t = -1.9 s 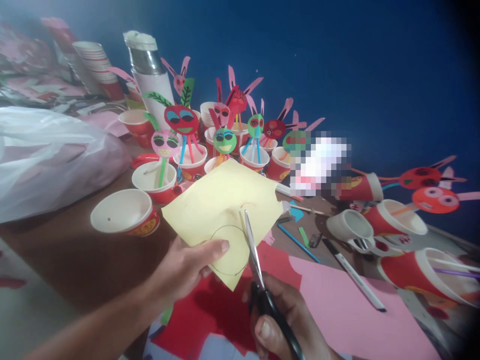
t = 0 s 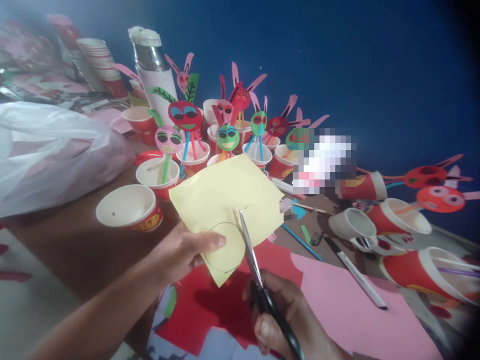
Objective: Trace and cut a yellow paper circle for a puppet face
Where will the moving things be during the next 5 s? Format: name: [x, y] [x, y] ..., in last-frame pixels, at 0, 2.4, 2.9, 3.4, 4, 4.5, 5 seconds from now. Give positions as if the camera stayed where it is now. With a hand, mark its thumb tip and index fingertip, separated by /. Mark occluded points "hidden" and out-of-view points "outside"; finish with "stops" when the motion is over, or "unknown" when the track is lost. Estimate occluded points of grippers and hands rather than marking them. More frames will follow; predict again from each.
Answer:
yellow paper sheet with traced circle: hidden [228, 217] [227, 215] [229, 215] [244, 216] [245, 212] [247, 216]
right hand: [254, 334]/[246, 308] [252, 338]/[245, 314] [254, 341]/[247, 318] [249, 341]/[245, 315] [256, 324]/[250, 300] [248, 333]/[255, 309] [251, 332]/[246, 302]

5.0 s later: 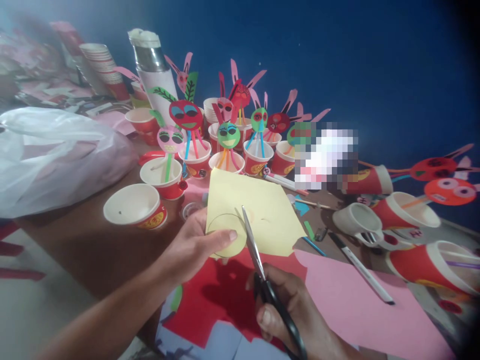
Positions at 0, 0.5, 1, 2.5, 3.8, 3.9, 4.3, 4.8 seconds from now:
left hand: [240, 233]/[246, 222] [239, 235]/[244, 228] [238, 235]/[244, 229] [233, 237]/[241, 228] [235, 232]/[241, 226] [239, 229]/[241, 227] [237, 224]/[239, 226] [227, 211]/[232, 227]
right hand: [254, 323]/[249, 296] [259, 315]/[249, 298] [258, 315]/[250, 299] [253, 316]/[253, 300] [253, 315]/[251, 295] [255, 308]/[251, 292] stops

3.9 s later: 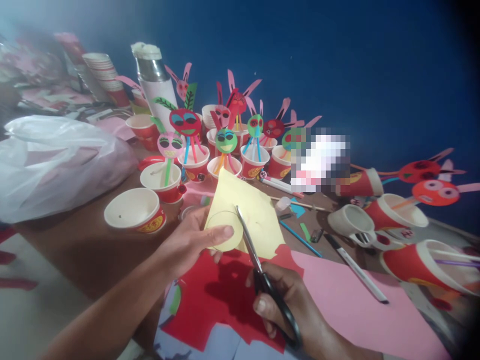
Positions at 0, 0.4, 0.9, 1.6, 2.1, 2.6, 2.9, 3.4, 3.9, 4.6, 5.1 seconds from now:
left hand: [237, 230]/[239, 228] [235, 226]/[237, 227] [226, 213]/[230, 228] [227, 217]/[233, 220] [229, 220]/[229, 234] [229, 223]/[230, 233] [229, 224]/[231, 227] [227, 225]/[232, 225] [222, 228]/[230, 233] [231, 222]/[230, 225] [226, 212]/[226, 227]
right hand: [252, 306]/[249, 292] [251, 312]/[248, 297] [253, 309]/[253, 297] [255, 310]/[256, 298] [254, 314]/[254, 297] [253, 311]/[253, 299] [253, 310]/[254, 298] [252, 312]/[253, 298] [251, 315]/[253, 301] [255, 297]/[254, 288] [251, 308]/[248, 295]

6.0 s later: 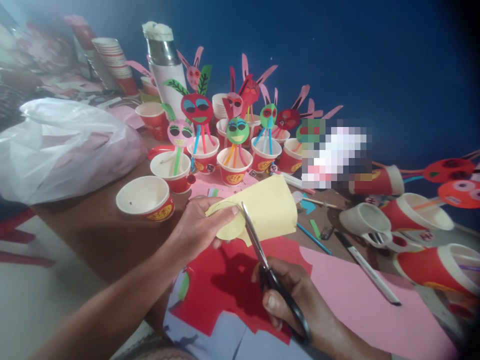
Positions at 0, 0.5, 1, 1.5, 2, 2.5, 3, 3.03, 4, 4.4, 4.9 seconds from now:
yellow paper sheet with traced circle: [257, 210] [258, 211] [257, 211] [257, 211] [258, 212] [259, 215] [259, 219] [259, 219] [258, 223] stops
left hand: [240, 208]/[238, 225] [242, 208]/[240, 222] [241, 208]/[237, 225] [241, 208]/[240, 223] [238, 208]/[237, 223] [241, 213]/[238, 223] [241, 218]/[236, 229] [240, 218]/[236, 229] [237, 219]/[232, 229] [236, 220]/[229, 234] [235, 221]/[228, 233]

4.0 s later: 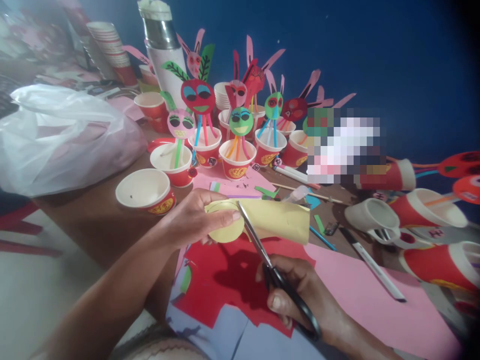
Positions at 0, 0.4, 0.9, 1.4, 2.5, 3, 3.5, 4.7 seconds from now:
yellow paper sheet with traced circle: [262, 218] [261, 218] [259, 218] [258, 221] [261, 227] [261, 230] stops
left hand: [239, 214]/[234, 223] [239, 214]/[231, 228] [238, 216]/[230, 228] [236, 217]/[229, 227] [246, 217]/[244, 218] [244, 220]/[245, 224] [244, 223]/[241, 228] [241, 224]/[238, 229]

